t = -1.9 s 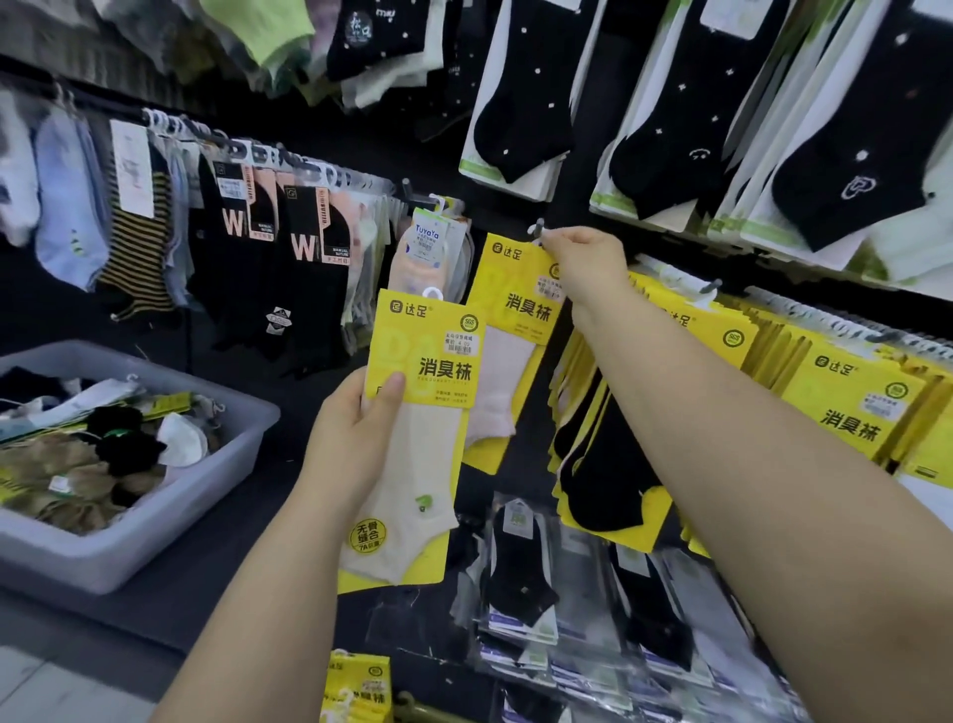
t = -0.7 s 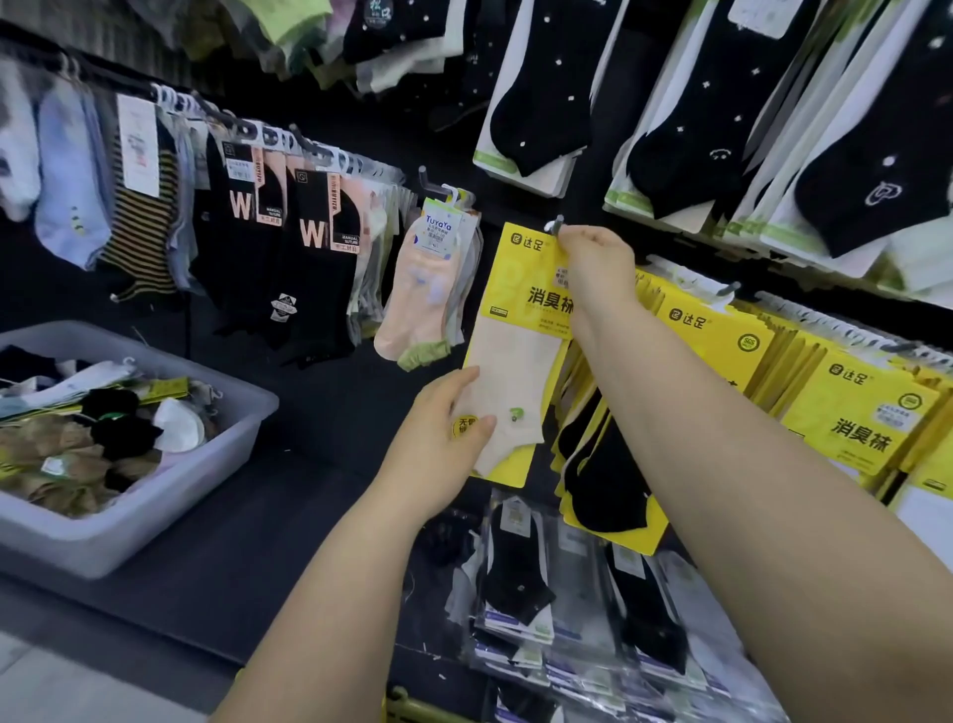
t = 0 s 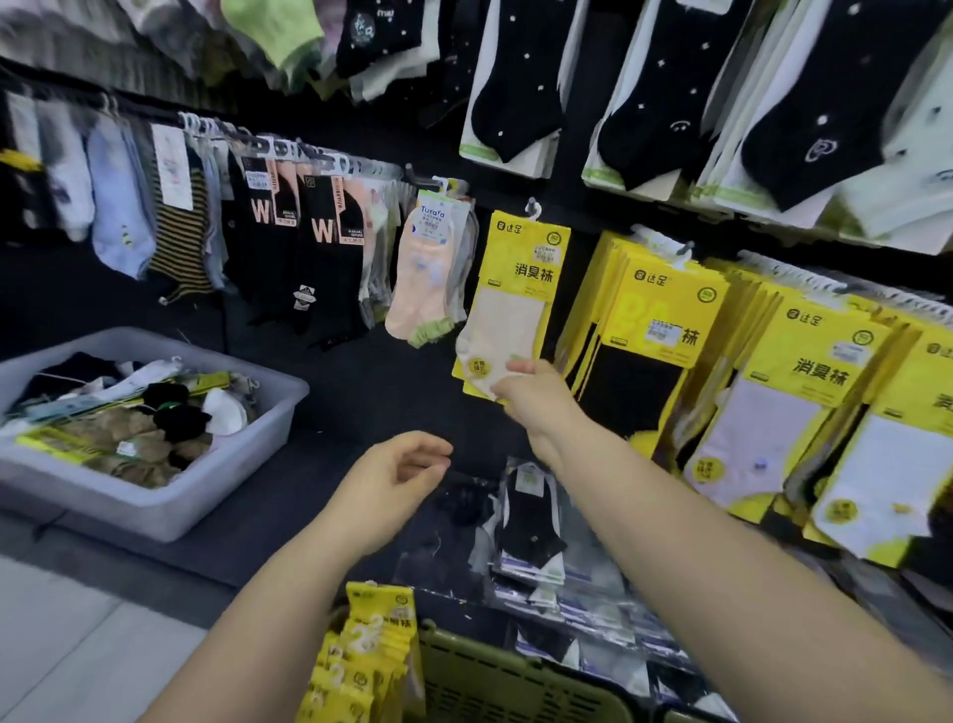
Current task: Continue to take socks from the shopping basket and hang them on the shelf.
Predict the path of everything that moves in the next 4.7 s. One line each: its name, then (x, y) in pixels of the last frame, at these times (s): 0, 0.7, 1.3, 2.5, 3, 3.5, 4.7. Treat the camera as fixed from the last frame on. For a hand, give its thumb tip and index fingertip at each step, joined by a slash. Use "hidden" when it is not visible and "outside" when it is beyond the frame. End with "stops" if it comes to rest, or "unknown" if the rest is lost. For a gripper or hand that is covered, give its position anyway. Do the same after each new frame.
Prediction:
cream socks on yellow card: (509, 309) (487, 353) (487, 353) (487, 353) (487, 353) (487, 353) hidden
white butterfly socks on yellow card: hidden hidden hidden outside outside outside (396, 301)
black emblem socks on yellow card: hidden hidden hidden hidden outside hidden (343, 485)
grey socks on yellow card: hidden outside outside (309, 629) (339, 682) hidden hidden
left hand: (442, 469)/(458, 456) (314, 687)/(331, 677) (320, 719)/(327, 632) (337, 613)/(344, 583) (370, 635)/(382, 599) (394, 593)/(394, 565) (402, 378)/(399, 358)
right hand: (491, 385)/(502, 364) outside/(367, 635) outside/(383, 703) outside (505, 618)/(493, 597) (424, 555)/(444, 537) (407, 325)/(451, 328)

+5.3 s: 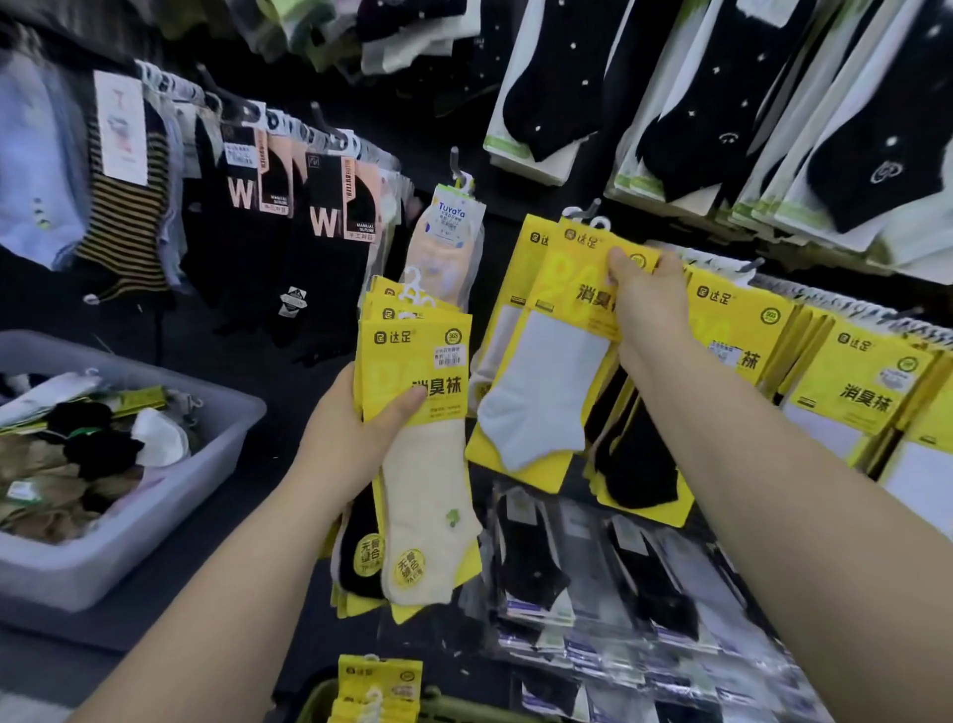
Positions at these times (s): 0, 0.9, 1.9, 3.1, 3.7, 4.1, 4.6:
plain white socks on yellow card: (557, 355) (550, 294) (550, 294) hidden hidden hidden hidden
cream socks on yellow card: (423, 459) (455, 458) (545, 353) (554, 282) hidden hidden hidden
black emblem socks on yellow card: (360, 529) (393, 530) (404, 447) (470, 460) (538, 347) (535, 318) (555, 284)
grey socks on yellow card: hidden hidden hidden hidden (413, 472) (425, 472) (496, 467)
left hand: (419, 385)/(401, 366) (447, 385)/(432, 361) (420, 387)/(396, 365) (471, 387)/(451, 365) (410, 375)/(406, 376) (422, 371)/(422, 376) (441, 367)/(444, 360)
right hand: (617, 247)/(626, 252) (438, 333)/(484, 330) (607, 210)/(597, 222) (515, 342)/(518, 314) (588, 221)/(572, 218) (555, 266)/(596, 246) (512, 353)/(530, 327)

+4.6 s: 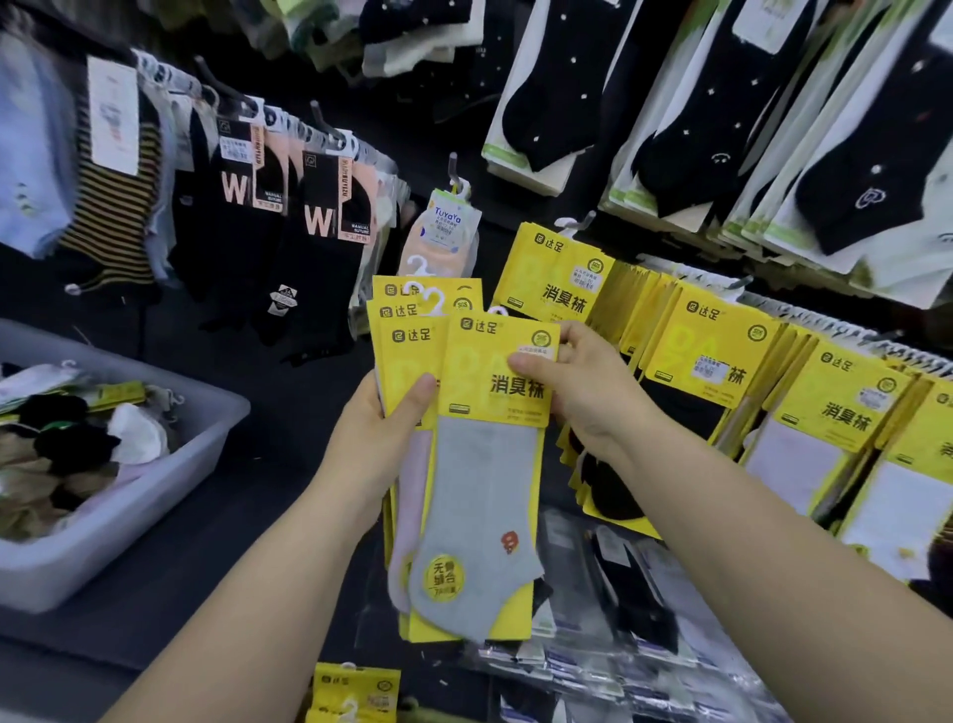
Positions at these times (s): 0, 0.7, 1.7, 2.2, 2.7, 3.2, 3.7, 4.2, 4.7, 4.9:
grey socks on yellow card: (484, 474) (513, 491) (529, 340) (545, 305) (545, 305) hidden hidden hidden hidden hidden
lilac socks on yellow card: (407, 470) (428, 483) (413, 470) (423, 472) (534, 387) (531, 354) (530, 319) (530, 319) (530, 319) hidden
grey socks on yellow card: hidden hidden hidden hidden (414, 441) (416, 437) (413, 439) (480, 414) (545, 353) (533, 348)
plain black socks on yellow card: hidden hidden hidden hidden hidden hidden hidden (408, 380) (425, 409) (426, 409)
left hand: (432, 372)/(435, 364) (464, 391)/(462, 368) (416, 378)/(409, 367) (439, 383)/(423, 370) (385, 359)/(401, 362) (389, 356)/(403, 363) (399, 365)/(407, 370) (410, 347)/(429, 347) (407, 362)/(429, 359) (407, 363)/(427, 365)
right hand: (504, 360)/(523, 335) (511, 353)/(509, 348) (578, 225)/(575, 223) (459, 333)/(493, 330) (604, 274)/(598, 272) (583, 244)/(593, 245) (478, 311)/(510, 278) (553, 288)/(549, 294) (607, 239)/(588, 229) (591, 236)/(577, 229)

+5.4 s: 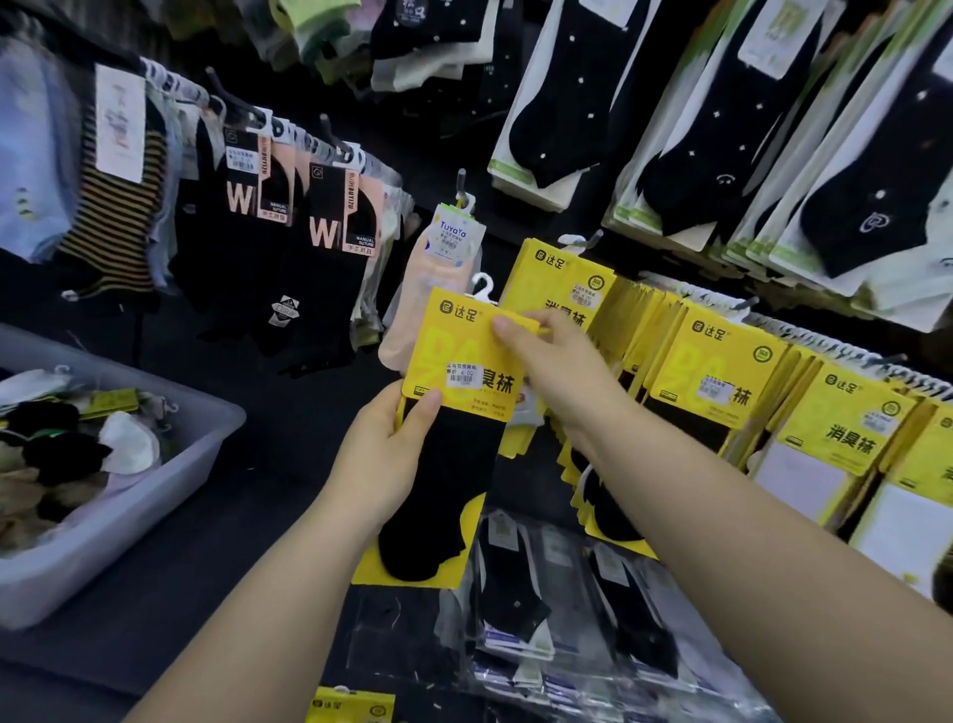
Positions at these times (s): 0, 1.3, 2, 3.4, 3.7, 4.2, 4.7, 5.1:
plain black socks on yellow card: (450, 435) (526, 335) (483, 466) stops
left hand: (435, 383)/(456, 387) (447, 441)/(466, 439) (378, 641)/(400, 638) outside outside outside/(249, 713) outside outside/(243, 711)
right hand: (498, 315)/(507, 318) (565, 264)/(576, 293) (456, 554)/(463, 548) outside outside outside outside outside

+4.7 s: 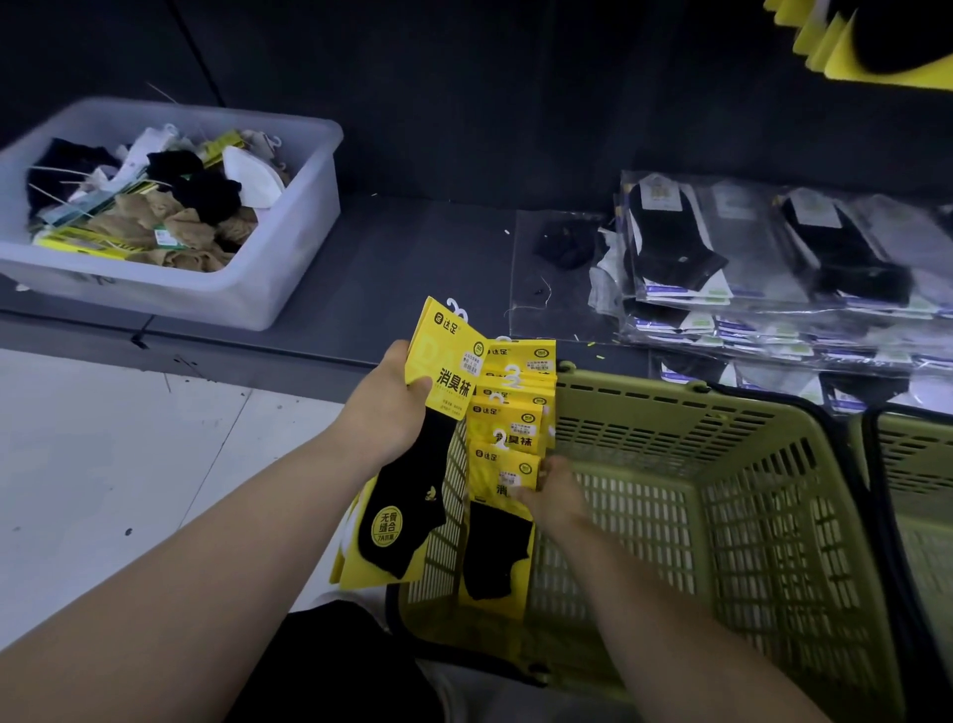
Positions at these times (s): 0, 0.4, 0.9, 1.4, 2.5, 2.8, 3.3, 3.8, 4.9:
black emblem socks on yellow card: (417, 444) (419, 436) (440, 425) (358, 520) (374, 496) (401, 485) hidden hidden hidden
plain black socks on yellow card: (500, 525) (497, 472) (588, 473) (430, 458) (448, 430) (463, 413) hidden hidden hidden
white butterfly socks on yellow card: hidden hidden (503, 441) (504, 439) (569, 429) (568, 456) (438, 438) (436, 422) outside
lilac socks on yellow card: hidden hidden hidden hidden hidden hidden (528, 417) (541, 415) outside
left hand: (424, 370)/(426, 360) (419, 363)/(422, 351) (426, 357)/(439, 345) (446, 398)/(428, 354) (463, 368)/(463, 317) (461, 338)/(459, 303) (462, 363)/(422, 316) (460, 350)/(418, 305) outside
right hand: (508, 488)/(527, 470) (504, 437)/(526, 435) (606, 364)/(591, 366) (521, 380)/(528, 360) (606, 281)/(597, 280) (588, 275)/(569, 288) (555, 366)/(571, 340) (557, 381)/(547, 363) outside

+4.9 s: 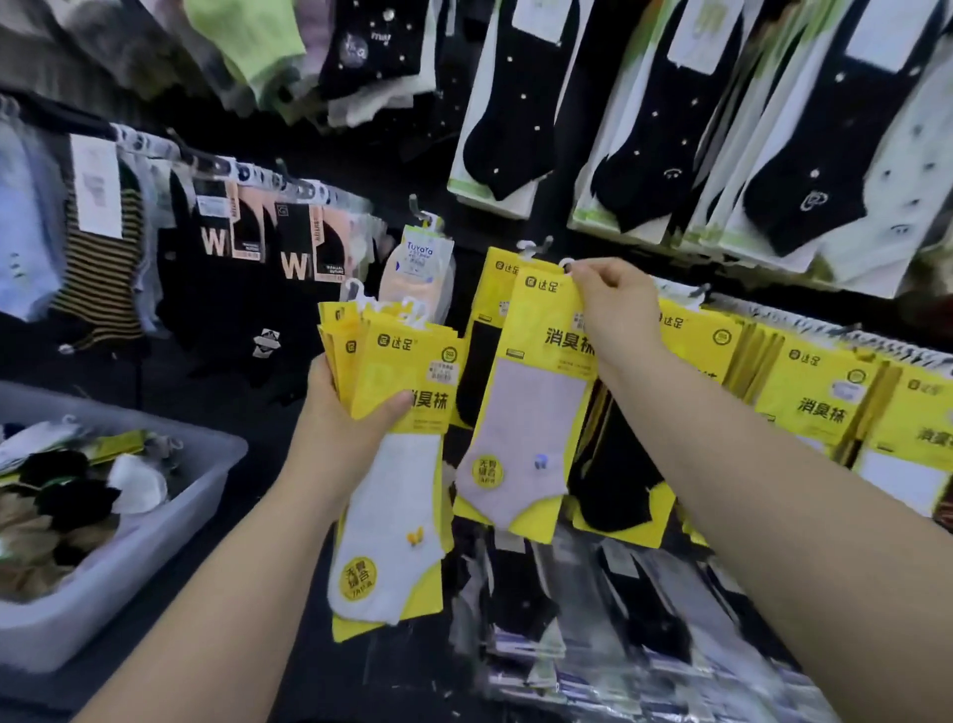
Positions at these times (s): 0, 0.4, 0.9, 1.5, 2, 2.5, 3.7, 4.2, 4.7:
white butterfly socks on yellow card: (396, 470) (374, 457) (433, 473) (527, 370) (502, 344) (502, 344) hidden hidden hidden
lilac socks on yellow card: (532, 400) (496, 345) (511, 301) (511, 301) hidden hidden hidden hidden hidden
grey socks on yellow card: hidden hidden hidden (380, 471) (408, 475) (491, 473) (511, 302) stops
cream socks on yellow card: hidden hidden hidden hidden hidden (415, 487) (417, 472) (435, 478) (438, 477)
left hand: (407, 388)/(362, 354) (387, 381)/(347, 351) (441, 388)/(398, 349) (386, 379)/(363, 358) (409, 380)/(387, 361) (444, 391)/(419, 354) (416, 384)/(391, 354) (439, 395)/(412, 344) (439, 403)/(430, 378)
right hand: (579, 261)/(563, 267) (543, 250)/(539, 250) (439, 355)/(478, 334) (554, 267)/(571, 258) (477, 319)/(505, 313) (511, 354)/(516, 329) (440, 349)/(476, 343) (481, 341)/(475, 345) (491, 330)/(488, 334)

